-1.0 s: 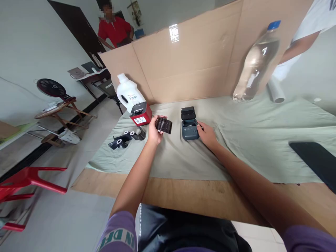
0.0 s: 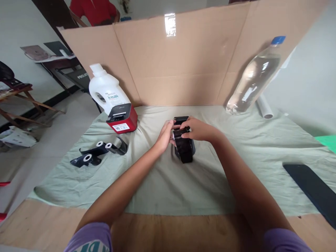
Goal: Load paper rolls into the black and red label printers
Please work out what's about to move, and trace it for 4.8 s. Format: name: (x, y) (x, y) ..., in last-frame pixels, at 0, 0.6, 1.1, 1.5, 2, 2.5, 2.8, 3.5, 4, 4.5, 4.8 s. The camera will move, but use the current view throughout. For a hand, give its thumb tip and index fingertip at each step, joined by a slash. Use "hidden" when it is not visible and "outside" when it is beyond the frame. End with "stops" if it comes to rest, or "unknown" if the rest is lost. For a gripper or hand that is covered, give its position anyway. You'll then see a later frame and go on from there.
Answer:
left hand: (173, 120)/(176, 124) (184, 163)/(186, 147) (181, 155)/(188, 148) (181, 155)/(188, 151) (182, 157)/(188, 154) (180, 155)/(184, 142) (180, 155)/(176, 135) (181, 156)/(178, 137) (181, 156)/(178, 137) (180, 137)/(178, 129) (179, 138)/(179, 131)
right hand: (183, 137)/(181, 135) (187, 134)/(184, 132) (184, 131)/(183, 133) (185, 122)/(183, 121) (183, 137)/(181, 131) (182, 139)/(181, 131) (182, 138)/(181, 131) (184, 139)/(182, 131) (189, 139)/(184, 129) stops

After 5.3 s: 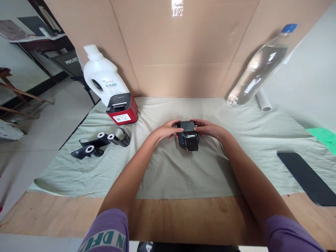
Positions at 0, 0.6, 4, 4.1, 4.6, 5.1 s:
black label printer: (187, 134) (188, 134) (237, 114) stops
red label printer: (122, 110) (122, 110) (188, 124) stops
left hand: (186, 130)/(182, 122) (185, 131)/(181, 119) (180, 132)/(170, 117) (179, 132)/(171, 118) (178, 136)/(174, 124) (178, 137)/(175, 129)
right hand: (194, 129)/(188, 122) (194, 129)/(189, 121) (188, 139)/(201, 119) (188, 140)/(201, 120) (190, 141)/(201, 121) (191, 140)/(198, 124)

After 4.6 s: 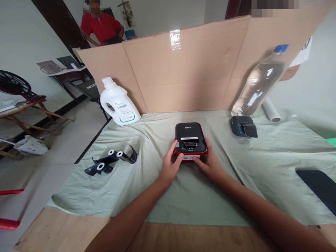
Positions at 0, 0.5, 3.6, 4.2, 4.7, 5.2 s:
black paper roll with white end: (122, 156) (122, 156) (131, 148) (186, 137) (188, 139) hidden
left hand: (181, 153)/(177, 140) (181, 154)/(179, 146) (179, 155)/(179, 145) (185, 159)/(191, 152) (185, 154)/(191, 148) (186, 158)/(193, 152)
right hand: (194, 158)/(204, 137) (195, 157)/(201, 140) (139, 144)/(140, 139) (193, 135)/(190, 133) (193, 128)/(194, 129) (200, 132)/(199, 125)

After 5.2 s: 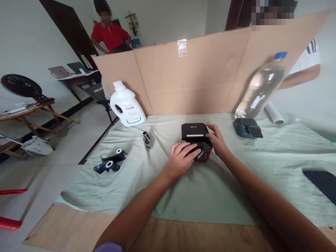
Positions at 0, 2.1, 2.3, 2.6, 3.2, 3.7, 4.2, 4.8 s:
black label printer: (247, 129) (247, 129) (247, 129) (247, 129) (247, 129) (247, 129) (247, 125) (193, 132)
red label printer: (196, 141) (197, 141) (192, 140) (144, 123) (133, 128) stops
left hand: (193, 156)/(200, 151) (184, 141)/(186, 138) (177, 139)/(181, 136) (127, 124)/(133, 122) (123, 126)/(122, 121) (202, 181)/(203, 165) (204, 190)/(205, 171) (202, 191)/(205, 173)
right hand: (206, 132)/(205, 125) (199, 158)/(204, 138) (188, 155)/(195, 135) (138, 135)/(144, 117) (153, 136)/(156, 124) (261, 134)/(269, 127) (239, 127)/(262, 121) (188, 138)/(206, 125)

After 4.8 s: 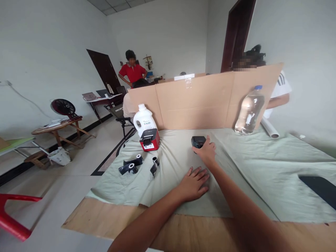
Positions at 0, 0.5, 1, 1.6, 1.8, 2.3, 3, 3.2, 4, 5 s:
black label printer: (198, 142) (197, 150) (198, 150) (198, 151) (198, 151) (198, 151) (198, 151) (198, 151) (198, 151) (198, 148)
left hand: (209, 190)/(211, 176) (207, 188)/(209, 178) (187, 152)/(190, 146) (189, 154)/(192, 146) (188, 154)/(192, 147) (188, 154)/(192, 149) (187, 154)/(193, 148) (187, 154)/(193, 147) (190, 152)/(193, 143) (194, 140)/(194, 134)
right hand: (195, 147)/(209, 137) (199, 146)/(208, 140) (207, 149)/(204, 148) (207, 149)/(204, 146) stops

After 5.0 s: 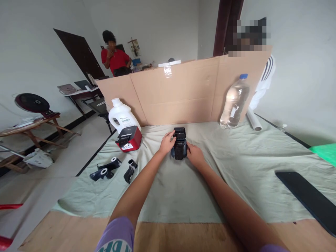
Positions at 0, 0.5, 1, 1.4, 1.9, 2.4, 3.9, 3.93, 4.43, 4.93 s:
black paper roll with white end: (180, 142) (178, 144) (141, 162) stops
thin black paper roll: (132, 165) (132, 165) (132, 165) (131, 167) (164, 147) (187, 143) hidden hidden hidden hidden
left hand: (175, 137)/(176, 130) (178, 143)/(181, 140) (148, 151)/(145, 150) (134, 156)/(132, 154) (164, 150)/(162, 139) (177, 156)/(183, 150) (176, 153)/(179, 148) (176, 153)/(179, 148) (177, 153)/(176, 145) (187, 158)/(181, 148)
right hand: (189, 149)/(186, 142) (189, 149)/(186, 142) (188, 149)/(185, 143) (188, 149)/(184, 144) (174, 147)/(172, 140) (187, 146)/(183, 136) (180, 143)/(180, 139) (180, 143)/(180, 139) (180, 143)/(181, 137) unknown

